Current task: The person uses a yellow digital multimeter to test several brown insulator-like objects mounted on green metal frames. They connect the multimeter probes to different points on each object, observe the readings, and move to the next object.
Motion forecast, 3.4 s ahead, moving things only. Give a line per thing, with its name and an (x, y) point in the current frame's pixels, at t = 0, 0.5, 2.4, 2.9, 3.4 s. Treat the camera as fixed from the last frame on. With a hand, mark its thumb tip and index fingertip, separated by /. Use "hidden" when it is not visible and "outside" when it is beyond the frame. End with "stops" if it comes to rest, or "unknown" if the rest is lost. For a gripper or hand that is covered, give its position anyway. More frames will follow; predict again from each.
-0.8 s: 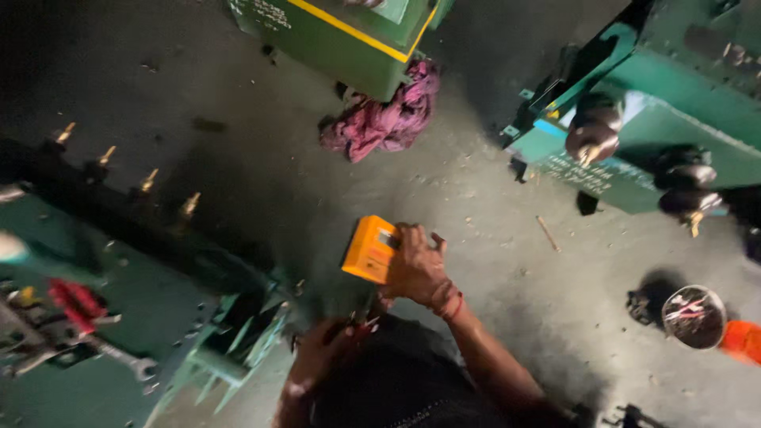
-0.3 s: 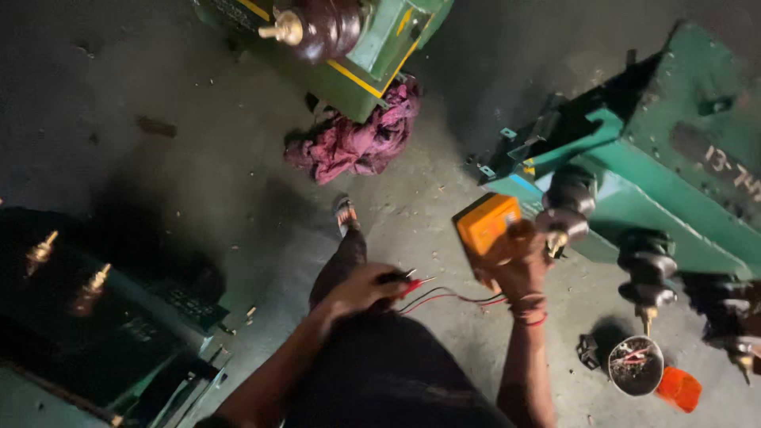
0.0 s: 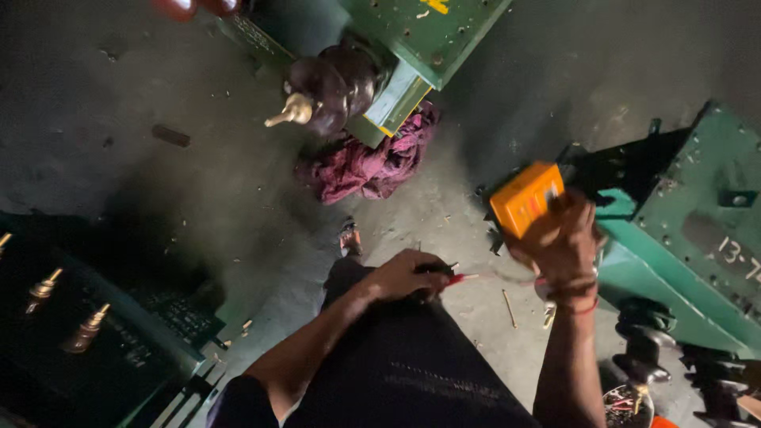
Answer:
yellow digital multimeter: (531, 203) outside outside stops
red and black test probes with leads: (444, 277) (468, 142) (554, 1) (548, 16) (529, 17)
left hand: (444, 283)/(445, 284) (475, 142)/(476, 147) unknown
right hand: (507, 237)/(559, 196) (452, 7)/outside outside/(544, 22) (561, 8)/(542, 31) outside/(519, 19)

